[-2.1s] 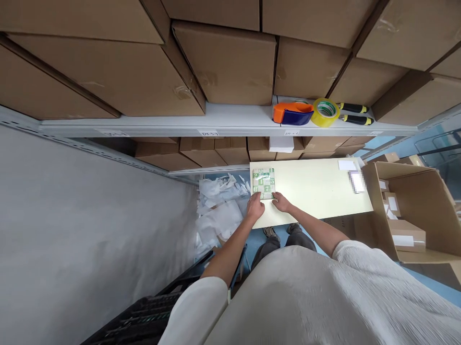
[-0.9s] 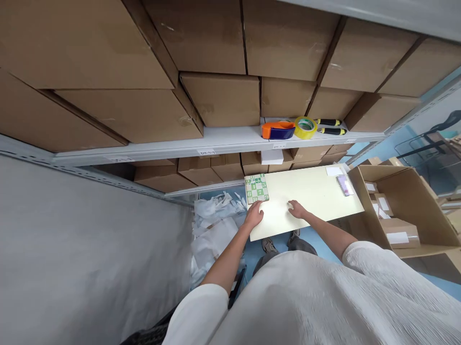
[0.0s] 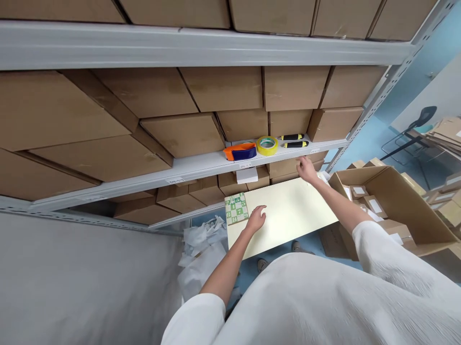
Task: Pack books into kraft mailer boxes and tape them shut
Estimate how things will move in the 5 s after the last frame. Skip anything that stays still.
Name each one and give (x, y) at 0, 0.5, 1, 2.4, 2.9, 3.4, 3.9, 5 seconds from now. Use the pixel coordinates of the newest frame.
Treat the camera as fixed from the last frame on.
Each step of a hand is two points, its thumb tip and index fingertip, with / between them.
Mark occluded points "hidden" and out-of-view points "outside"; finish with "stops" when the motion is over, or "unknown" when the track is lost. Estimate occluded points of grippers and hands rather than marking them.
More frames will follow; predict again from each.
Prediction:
black and yellow utility knife: (295, 145) (277, 139) (294, 171) hidden hidden hidden (305, 189) (305, 189)
orange and blue tape dispenser: (241, 151) (241, 151) (241, 151) (241, 151) (236, 141) (231, 147) (282, 193) (292, 189)
left hand: (179, 214)/(184, 208) (189, 219)/(192, 213) (190, 220)/(193, 215) (173, 224)/(175, 218) (161, 228)/(165, 222) (161, 232)/(164, 225) (173, 230)/(177, 225) (177, 232)/(181, 227)
right hand: (213, 168)/(211, 163) (211, 150)/(209, 145) (224, 184)/(222, 176) (191, 178)/(187, 176) (170, 157)/(165, 150) (170, 164)/(167, 161) (205, 200)/(204, 199) (218, 207)/(218, 203)

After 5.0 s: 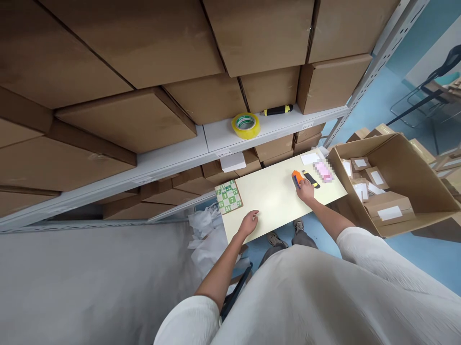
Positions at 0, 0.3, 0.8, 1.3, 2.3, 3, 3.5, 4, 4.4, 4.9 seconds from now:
orange and blue tape dispenser: (298, 179) (268, 162) stops
white foam wrapping sheet: hidden hidden hidden hidden hidden (158, 213) (158, 213) (120, 204) (102, 209) (115, 214)
left hand: (172, 218)/(176, 213) (167, 215)/(171, 210) (161, 219)/(161, 212) (168, 252)/(164, 244) outside (151, 344)/(144, 334) (141, 262)/(138, 259) (150, 258)/(149, 255) (137, 260)/(135, 258) (111, 253)/(112, 256)
right hand: (214, 189)/(214, 185) (206, 189)/(206, 187) (185, 194)/(185, 193) (183, 217)/(182, 217) outside (148, 306)/(149, 304) (144, 247)/(143, 248) (156, 242)/(150, 242) (127, 252)/(124, 251) (100, 251)/(95, 249)

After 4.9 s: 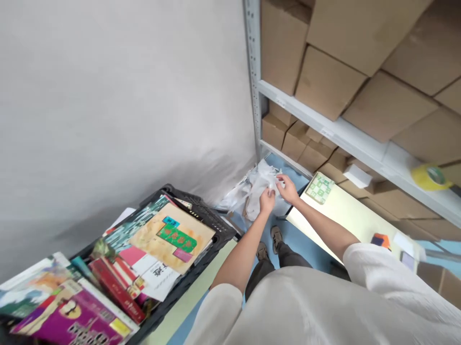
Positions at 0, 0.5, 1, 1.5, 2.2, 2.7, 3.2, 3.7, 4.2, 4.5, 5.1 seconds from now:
green checkered book: (320, 188) (320, 188) (320, 188) (320, 188) (320, 188) (320, 188) (318, 230) (322, 237) (340, 255) (340, 275) (331, 292)
white foam wrapping sheet: (262, 189) (335, 240) (332, 271) (323, 278) (312, 281) stops
left hand: (190, 192)/(189, 195) (225, 199)/(223, 202) (233, 223)/(233, 213) (228, 230)/(228, 216) (220, 222)/(224, 210) (218, 222)/(223, 210) (217, 223)/(222, 210) (217, 222)/(221, 210) (220, 215)/(223, 204) (222, 212)/(224, 201) (228, 223)/(232, 213)
right hand: (193, 185)/(191, 180) (236, 204)/(239, 201) (254, 227)/(260, 217) (242, 231)/(244, 221) (240, 233)/(244, 224) (231, 200)/(232, 202) (226, 200)/(229, 203) (234, 198)/(233, 201) (252, 206)/(248, 209) (252, 220)/(247, 221) (244, 231)/(244, 229)

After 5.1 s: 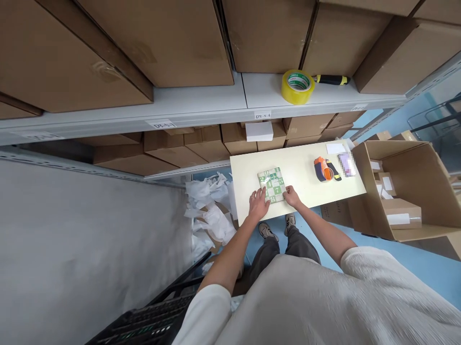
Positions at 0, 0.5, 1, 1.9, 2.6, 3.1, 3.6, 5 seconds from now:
green checkered book: (272, 185) (273, 187) (273, 187) (271, 186) (270, 184) (257, 187) (250, 185) (288, 182)
white foam wrapping sheet: (262, 194) (266, 195) (267, 194) (273, 188) (273, 186) (256, 189) (247, 188) (286, 184)
left hand: (184, 201)/(181, 189) (184, 202)/(183, 190) (186, 204)/(182, 189) (187, 203)/(193, 187) (194, 190)/(189, 185) (170, 193)/(167, 193) (156, 198)/(155, 197) (202, 195)/(195, 184)
right hand: (201, 194)/(200, 192) (210, 190)/(213, 184) (205, 188)/(208, 181) (201, 189)/(196, 187) (197, 175)/(197, 186) (180, 185)/(178, 191) (179, 195)/(179, 192) (210, 179)/(213, 183)

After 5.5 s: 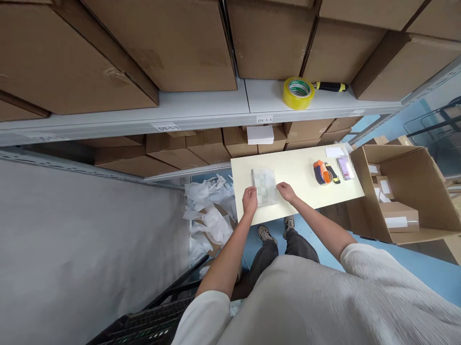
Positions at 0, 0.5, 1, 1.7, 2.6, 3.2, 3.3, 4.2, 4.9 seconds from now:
green checkered book: (265, 187) (265, 184) (275, 184) stops
white foam wrapping sheet: (264, 188) (265, 185) (275, 185) stops
black and yellow utility knife: (330, 86) (330, 86) (330, 86) (330, 86) (341, 103) (274, 181) (271, 183) (263, 179) (273, 205)
left hand: (170, 190)/(172, 189) (177, 196)/(176, 191) (182, 194)/(178, 185) (193, 179)/(191, 172) (180, 185)/(177, 178) (165, 201)/(166, 195) stops
right hand: (193, 188)/(192, 190) (192, 192)/(194, 188) (202, 185)/(202, 182) (246, 109)/(242, 99) (253, 108)/(247, 107) (189, 190)/(190, 191) (186, 190)/(188, 193) (179, 189)/(181, 191) (188, 209)/(189, 210)

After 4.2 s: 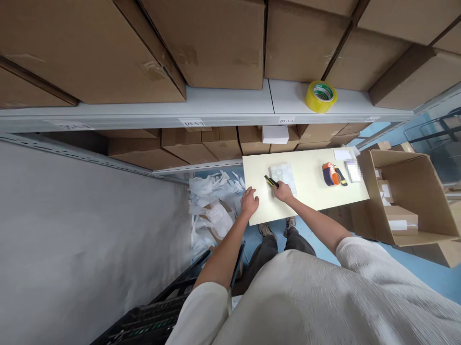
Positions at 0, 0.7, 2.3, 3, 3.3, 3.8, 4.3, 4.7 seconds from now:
black and yellow utility knife: (272, 182) (280, 207) (336, 172) (362, 124) (348, 118) (343, 111) stops
left hand: (173, 199)/(173, 192) (175, 202)/(176, 194) (172, 202)/(173, 199) (173, 200)/(173, 198) (174, 200)/(173, 197) (175, 200)/(173, 197) (181, 196)/(179, 189) (191, 196)/(190, 187)
right hand: (190, 188)/(191, 189) (197, 207)/(198, 208) (239, 164)/(238, 168) (271, 119)/(268, 112) (262, 114)/(258, 108) (261, 118)/(256, 112) (213, 185)/(209, 181) (206, 187)/(205, 182)

